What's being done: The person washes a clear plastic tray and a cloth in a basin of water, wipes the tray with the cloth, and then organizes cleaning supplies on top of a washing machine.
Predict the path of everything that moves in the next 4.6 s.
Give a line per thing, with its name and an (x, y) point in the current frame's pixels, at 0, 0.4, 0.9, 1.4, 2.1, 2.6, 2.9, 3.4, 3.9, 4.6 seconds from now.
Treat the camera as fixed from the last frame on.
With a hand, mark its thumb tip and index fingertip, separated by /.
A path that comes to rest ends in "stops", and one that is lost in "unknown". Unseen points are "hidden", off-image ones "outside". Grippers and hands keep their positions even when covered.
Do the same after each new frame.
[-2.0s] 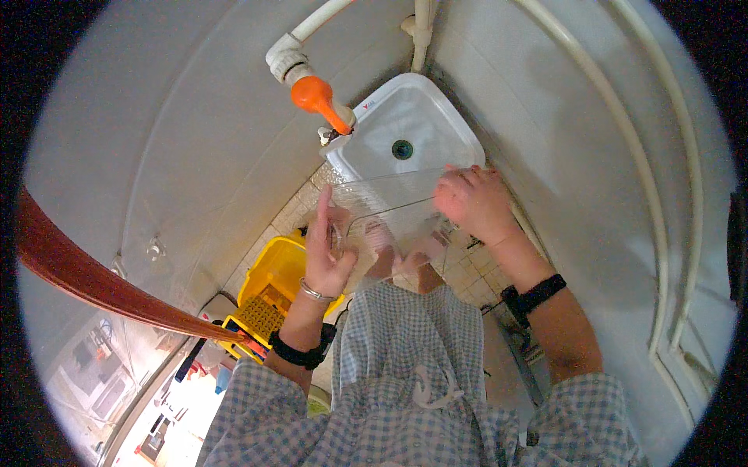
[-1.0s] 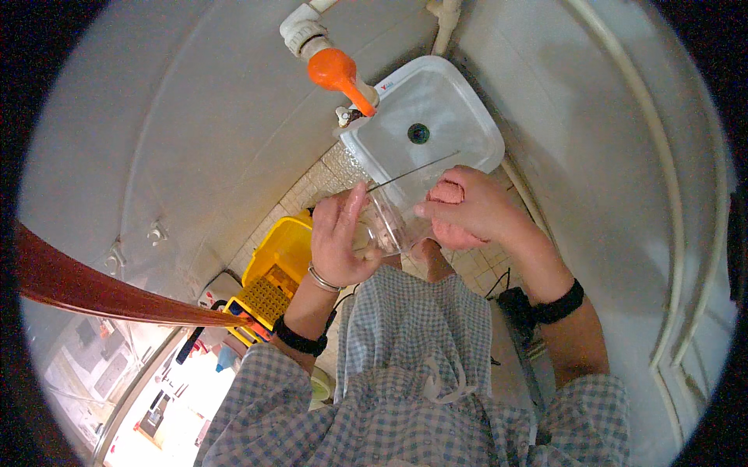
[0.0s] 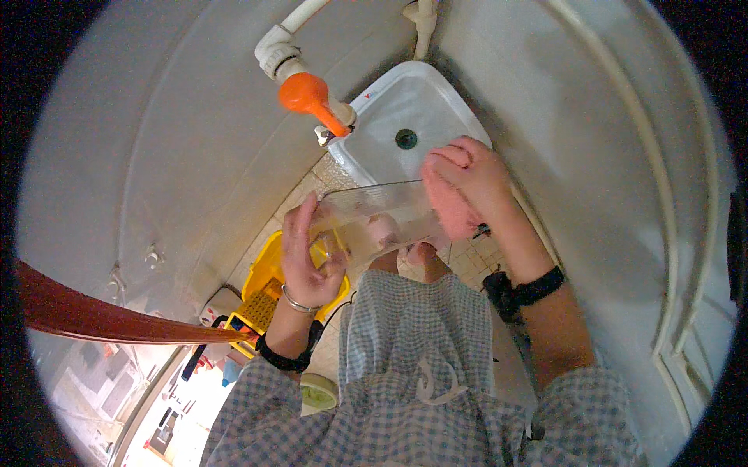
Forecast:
clear plastic tray: (383, 218) (386, 217) (392, 191) (407, 197) (436, 198) (415, 196) (423, 186) (432, 178) (404, 189) (385, 212)
pink cloth: (450, 196) (472, 212) (419, 239) (444, 192) (376, 194) (453, 173) (407, 170) (390, 236) (448, 242) (434, 268)
left hand: (335, 251)/(313, 198) (306, 238)/(293, 201) (348, 220)/(324, 202) (352, 211)/(331, 199) (363, 203)/(340, 180) (354, 205)/(331, 185) (358, 202)/(340, 185) (348, 203)/(349, 185) (330, 208)/(317, 196) (332, 234)/(319, 224)
right hand: (437, 165)/(448, 151) (481, 179)/(460, 190) (435, 205)/(426, 207) (456, 164)/(464, 159) (377, 222)/(372, 194) (456, 180)/(460, 151) (405, 186)/(404, 155) (379, 227)/(375, 225) (450, 237)/(433, 223) (444, 263)/(435, 248)

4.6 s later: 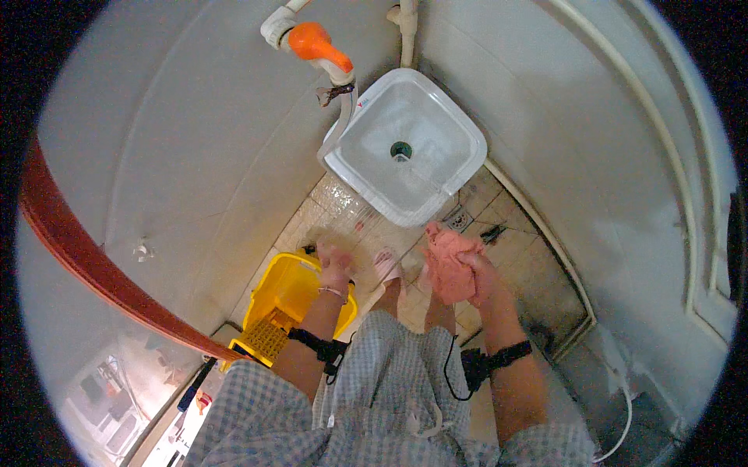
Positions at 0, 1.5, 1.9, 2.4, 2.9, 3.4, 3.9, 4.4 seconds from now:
clear plastic tray: (392, 216) (398, 166) (412, 157) stops
pink cloth: (451, 263) (421, 160) (415, 153) stops
translucent water hose: (327, 146) (327, 146) (327, 146) (260, 150) (257, 146) (414, 216) (418, 245) (413, 252)
left hand: (337, 246)/(322, 239) (373, 176)/(362, 184) (368, 177)/(360, 191) (372, 211)/(375, 221) (380, 208)/(381, 218) (354, 223)/(354, 224) (340, 74)/(353, 31) (360, 26)/(329, 26)
right hand: (462, 255)/(449, 242) (418, 147)/(417, 148) (424, 174)/(431, 167) (450, 240)/(452, 238) (450, 233)/(453, 229) (489, 233)/(477, 238) (461, 208)/(446, 219) (444, 200)/(429, 215)

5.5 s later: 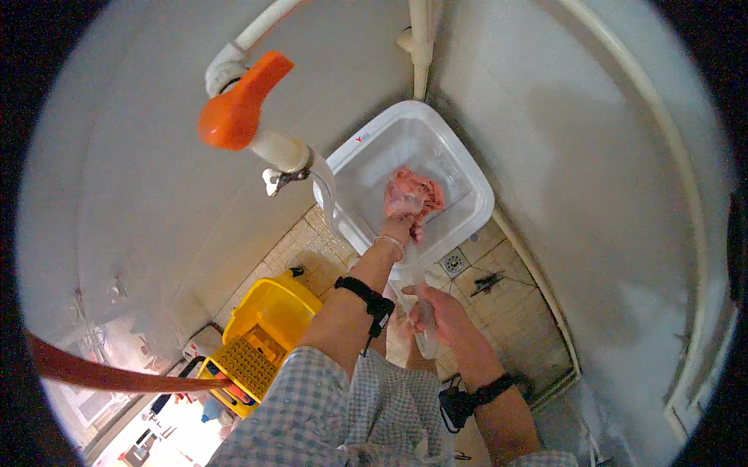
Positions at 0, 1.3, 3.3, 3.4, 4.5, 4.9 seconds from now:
translucent water hose: (345, 239) (327, 210) (327, 225) (327, 226) (327, 247) (405, 340)
orange faucet handle: (240, 107) (240, 107) (240, 107) (240, 107) (240, 107) (319, 65)
left hand: (410, 217)/(415, 218) (415, 211)/(413, 198) (333, 290)/(327, 279) (335, 294)/(330, 284) (326, 277)/(318, 261) (304, 117)/(276, 59)
right hand: (425, 284)/(407, 292) (426, 248)/(426, 240) (392, 310)/(386, 302) (388, 312)/(383, 304) (433, 284)/(429, 289) (440, 284)/(433, 288)

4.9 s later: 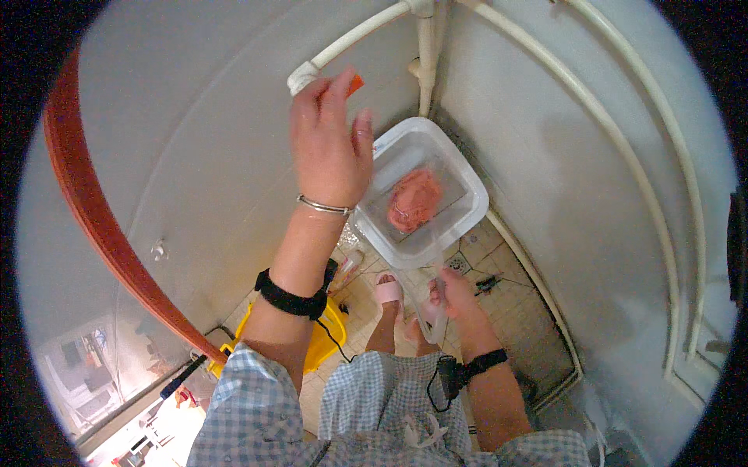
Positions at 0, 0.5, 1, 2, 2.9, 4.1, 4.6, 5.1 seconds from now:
pink cloth: (415, 198) (415, 198) (415, 198) (420, 199) (420, 202) (414, 214) (406, 225) (410, 231)
translucent water hose: (415, 309) (382, 230) (387, 221) (367, 168) stops
orange faucet handle: (351, 85) (351, 136) (213, 140) stops
left hand: (360, 115)/(348, 78) (352, 88)/(366, 115) (408, 234)/(399, 203) (417, 196)/(415, 196) (412, 219)/(412, 198) (396, 202)/(407, 205) (412, 219)/(409, 221) (415, 211)/(409, 209)
right hand: (443, 266)/(437, 270) (450, 259)/(442, 263) (459, 271)/(459, 276) (446, 226)/(437, 230) (436, 205)/(432, 212) (430, 194)/(425, 194) (404, 234)/(407, 213) (412, 222)/(421, 224)

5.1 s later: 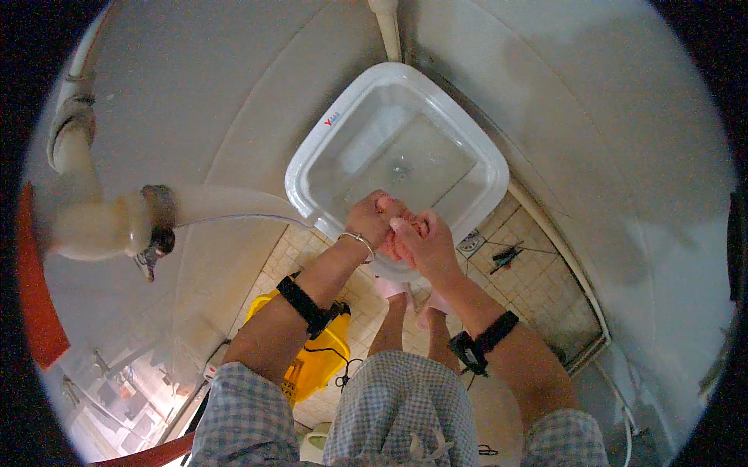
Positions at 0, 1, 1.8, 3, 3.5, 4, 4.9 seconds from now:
clear plastic tray: (415, 167) (415, 167) (415, 167) (415, 167) (415, 167) (409, 167) (394, 218)
pink cloth: (397, 231) (389, 232) (395, 221) (397, 210) (384, 226) (385, 227) (438, 240)
left hand: (400, 205)/(392, 200) (388, 196)/(385, 191) (393, 175)/(403, 179) (396, 196)/(390, 195) (389, 185)/(391, 214) (348, 176)/(346, 173) (330, 230)/(325, 229)
right hand: (397, 224)/(411, 220) (390, 223)/(366, 227) (383, 234)/(381, 235) (369, 233)/(386, 226) (377, 252)/(386, 243) (402, 254)/(405, 240) (438, 274)/(435, 246)

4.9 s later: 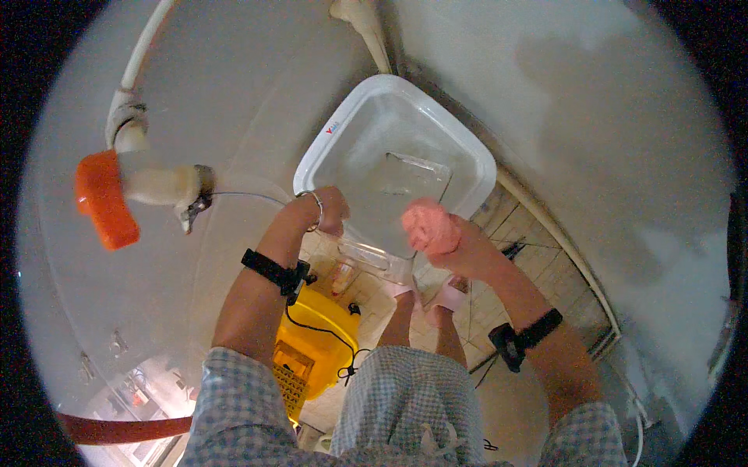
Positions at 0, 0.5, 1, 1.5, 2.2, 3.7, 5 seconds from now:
clear plastic tray: (392, 210) (394, 230) (376, 240) (408, 251) (423, 300) (438, 350) (407, 409)
pink cloth: (430, 225) (493, 182) (518, 200) (530, 244) (452, 226) (495, 222) (533, 226)
left hand: (336, 226)/(332, 225) (377, 273)/(390, 275) (374, 290)/(389, 288) (359, 279)/(353, 275) (379, 310)/(364, 273) (381, 340)/(355, 296) (352, 354)/(326, 322)
right hand: (431, 256)/(427, 231) (477, 221)/(464, 187) (502, 239)/(490, 210) (513, 273)/(512, 271) (465, 257)/(488, 212) (484, 262)/(542, 198) (493, 241)/(489, 223)

